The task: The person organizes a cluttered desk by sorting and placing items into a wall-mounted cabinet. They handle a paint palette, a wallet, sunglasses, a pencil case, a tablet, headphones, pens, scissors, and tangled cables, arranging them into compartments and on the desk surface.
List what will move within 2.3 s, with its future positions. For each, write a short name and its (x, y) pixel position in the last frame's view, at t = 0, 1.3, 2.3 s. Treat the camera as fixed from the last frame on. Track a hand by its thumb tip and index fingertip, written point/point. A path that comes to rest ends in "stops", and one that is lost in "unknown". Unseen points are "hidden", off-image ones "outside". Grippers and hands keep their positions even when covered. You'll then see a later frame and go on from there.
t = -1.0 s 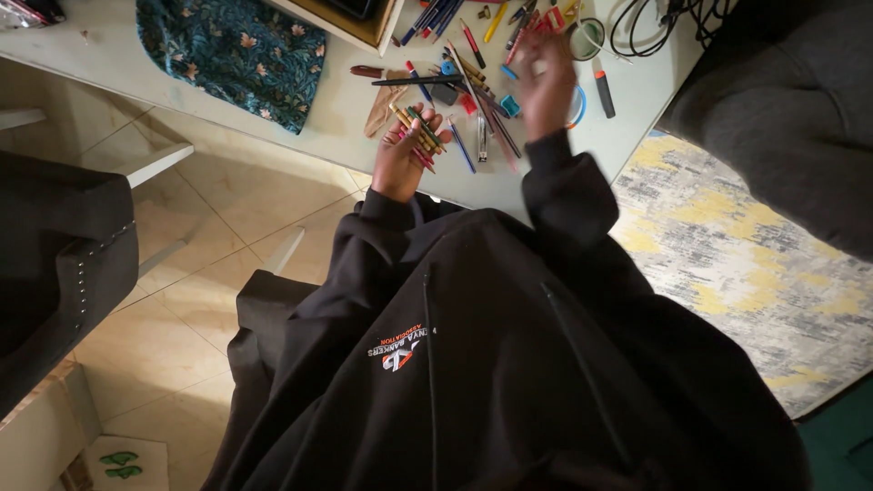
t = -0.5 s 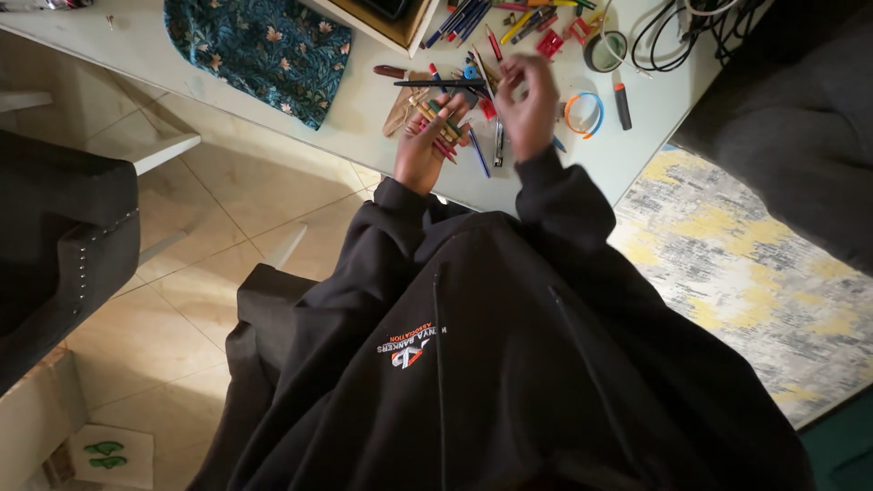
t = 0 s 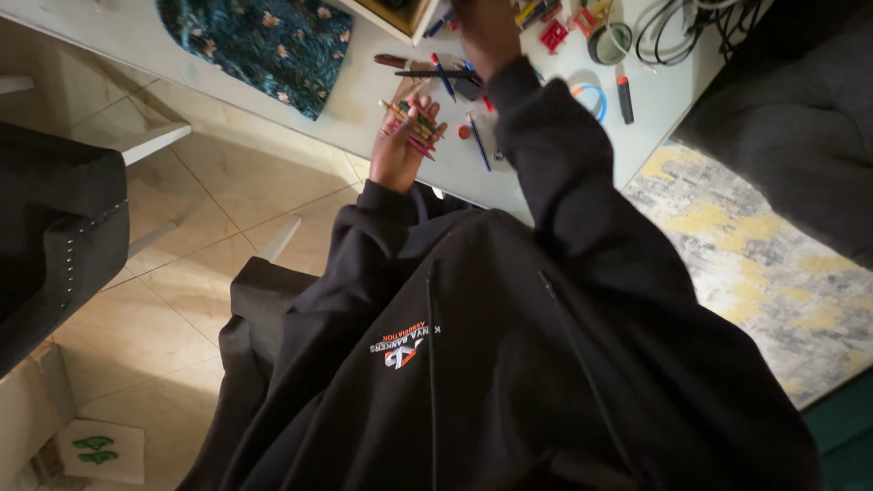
bunch of crayons: (412, 128) (394, 136) (449, 153)
left hand: (416, 108)/(417, 98) (402, 120)/(404, 104) (459, 139)/(455, 123)
right hand: (464, 13)/outside (430, 40)/outside (524, 136)/(522, 133)

